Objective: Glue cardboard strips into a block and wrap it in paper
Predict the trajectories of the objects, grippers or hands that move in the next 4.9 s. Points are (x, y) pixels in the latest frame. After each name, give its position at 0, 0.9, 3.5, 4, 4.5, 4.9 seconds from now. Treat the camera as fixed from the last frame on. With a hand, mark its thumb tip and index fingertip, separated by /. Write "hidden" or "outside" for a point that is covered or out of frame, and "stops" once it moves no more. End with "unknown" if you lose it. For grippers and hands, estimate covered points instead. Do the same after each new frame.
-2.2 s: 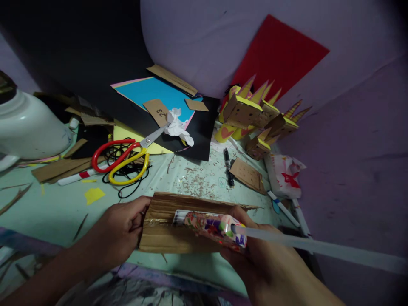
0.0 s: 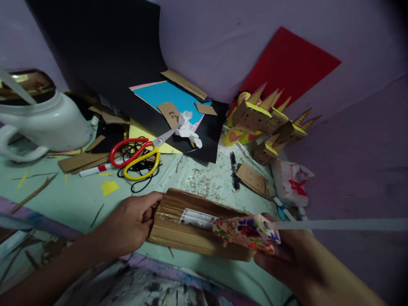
folded brown cardboard piece: (201, 225) (193, 228) hidden hidden (201, 204) (203, 198)
floral patterned hot glue gun: (250, 233) (252, 178) (247, 179) stops
left hand: (155, 220)/(165, 212) (157, 205)/(163, 207) unknown
right hand: (255, 260)/(241, 230) (253, 183)/(248, 186) unknown

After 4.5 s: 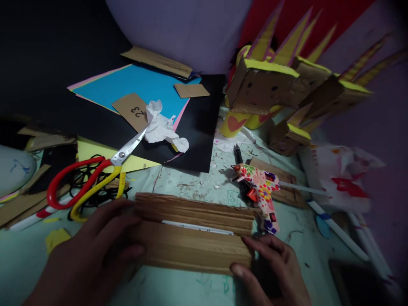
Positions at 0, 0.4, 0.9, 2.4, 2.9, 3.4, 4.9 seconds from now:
folded brown cardboard piece: (193, 235) (192, 233) (189, 228) (189, 231) (190, 230) (190, 229) (185, 226)
left hand: (133, 239)/(134, 220) (132, 234)/(135, 219) (133, 237)/(134, 217) (182, 272)/(187, 229) (182, 271)/(186, 229) (183, 272)/(186, 230) (164, 267)/(177, 235)

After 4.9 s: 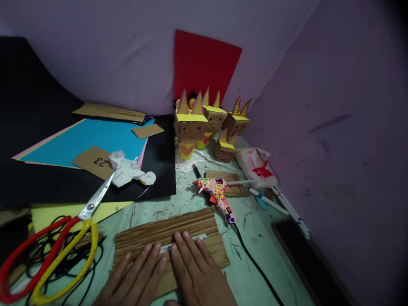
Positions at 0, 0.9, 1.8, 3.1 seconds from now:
folded brown cardboard piece: (169, 252) (174, 255) stops
left hand: (158, 304)/(163, 264) outside/(167, 273) outside/(161, 276) outside/(160, 272)
right hand: (167, 292)/(169, 247) (168, 303)/(170, 249) (184, 282)/(182, 243) (180, 287)/(182, 240)

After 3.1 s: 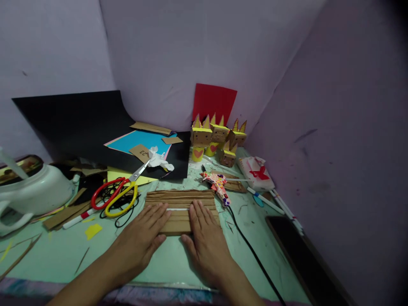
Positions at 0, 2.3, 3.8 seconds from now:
folded brown cardboard piece: (181, 212) (181, 211) (206, 198)
left hand: (162, 233)/(173, 212) (135, 245)/(143, 232) (151, 190)/(163, 179)
right hand: (184, 235)/(189, 207) (186, 235)/(188, 208) (220, 208)/(228, 197)

